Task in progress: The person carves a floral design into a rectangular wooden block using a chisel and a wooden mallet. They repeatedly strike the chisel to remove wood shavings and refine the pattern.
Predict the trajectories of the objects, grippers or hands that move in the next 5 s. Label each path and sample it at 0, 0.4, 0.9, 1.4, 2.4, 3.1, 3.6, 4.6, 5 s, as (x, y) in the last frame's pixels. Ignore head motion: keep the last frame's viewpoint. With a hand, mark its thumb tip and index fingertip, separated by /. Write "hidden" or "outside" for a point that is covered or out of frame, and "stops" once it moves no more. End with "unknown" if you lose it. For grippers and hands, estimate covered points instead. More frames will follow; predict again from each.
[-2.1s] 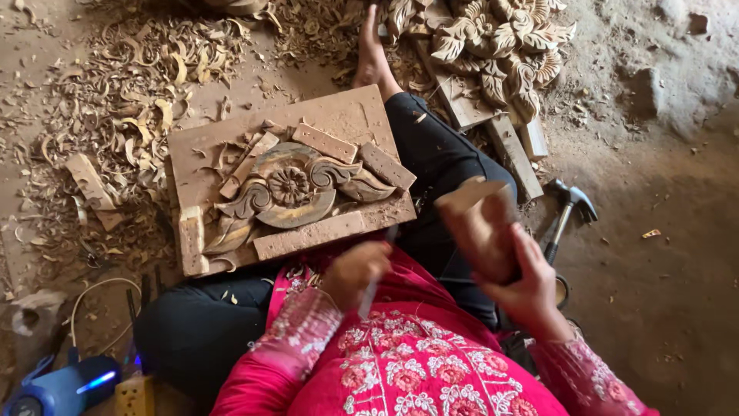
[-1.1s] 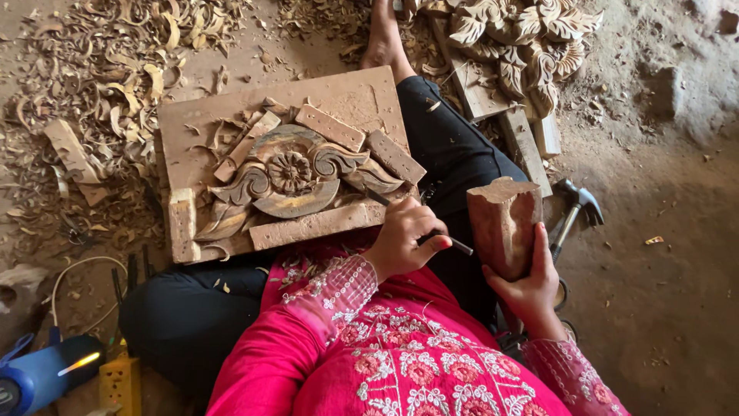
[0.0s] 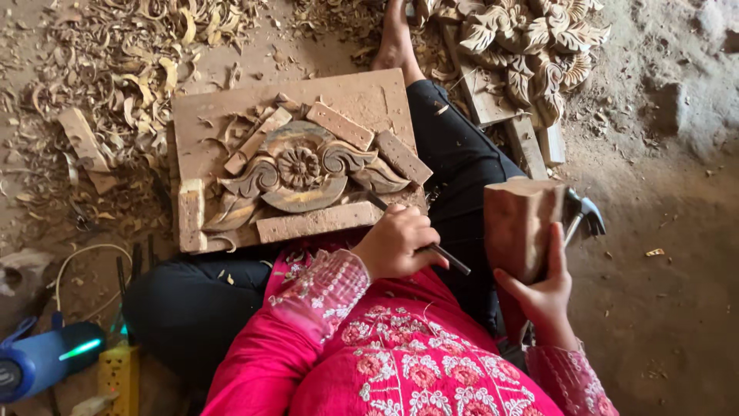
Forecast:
wooden mallet: (522, 231) (508, 226) (508, 224) (496, 251) (492, 211) (528, 223) (531, 222) (534, 221) (543, 202)
metal chisel: (420, 236) (328, 215) (363, 228) (386, 219) (396, 213) (455, 216) (456, 212) (450, 200) (452, 198)
left hand: (438, 259)/(427, 245) (350, 206)/(347, 199) (380, 219)/(367, 214) (392, 214)/(389, 208) (393, 206)/(394, 203) (487, 234)/(477, 227) (484, 224)/(470, 219) (474, 207)/(464, 209) (467, 195)/(458, 198)
right hand: (498, 274)/(556, 224) (492, 268)/(543, 222) (490, 265)/(541, 222) (494, 299)/(520, 235) (485, 268)/(529, 196) (499, 255)/(566, 222) (500, 256)/(564, 222) (534, 271)/(570, 223) (526, 254)/(571, 181)

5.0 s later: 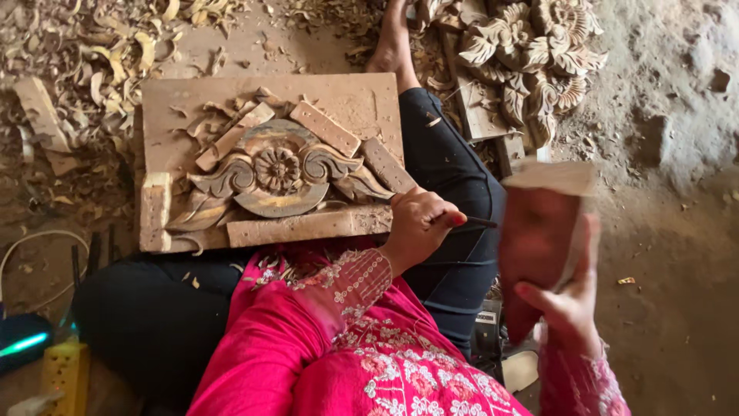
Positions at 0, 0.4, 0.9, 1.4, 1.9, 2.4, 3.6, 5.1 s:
wooden mallet: (543, 231) (562, 236) (528, 231) (526, 230) (450, 323) (509, 250) (502, 230) (520, 224)
metal chisel: (448, 216) (398, 212) (326, 206) (363, 239) (397, 234) (329, 214) (444, 128) (355, 121)
left hand: (464, 215)/(454, 217) (367, 164)/(363, 171) (344, 201)/(343, 194) (370, 239)/(368, 231) (403, 240)/(405, 234) (354, 205)/(355, 203) (426, 151)/(423, 140) (338, 102)/(349, 133)
right hand: (519, 285)/(574, 212) (525, 278)/(602, 229) (499, 266)/(568, 228) (497, 264)/(564, 226) (473, 354)/(504, 340) (495, 283)/(553, 254) (486, 264)/(541, 234) (500, 259)/(566, 225)

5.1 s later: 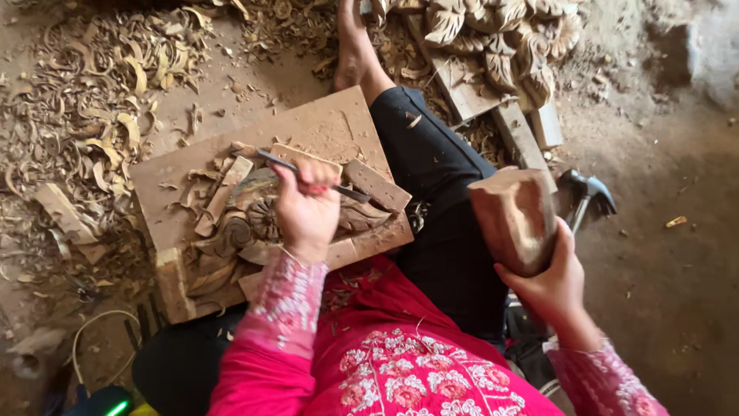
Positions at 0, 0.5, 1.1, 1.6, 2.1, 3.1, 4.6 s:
wooden mallet: (514, 221) (521, 219) (620, 345) (486, 286) (519, 253) (501, 236) (505, 69)
metal chisel: (312, 176) (421, 253) (422, 249) (409, 245) (382, 217) (331, 161) (408, 145)
left hand: (290, 165)/(310, 188) (455, 284)/(435, 275) (452, 271)/(432, 265) (442, 260)/(426, 257) (314, 165)/(322, 178) (349, 175)/(345, 173) (401, 177)/(396, 162)
right hand: (501, 261)/(562, 212) (496, 260)/(564, 220) (499, 294)/(565, 238) (489, 317)/(545, 263) (496, 320)/(562, 247) (484, 284)/(536, 234) (505, 126)/(546, 63)

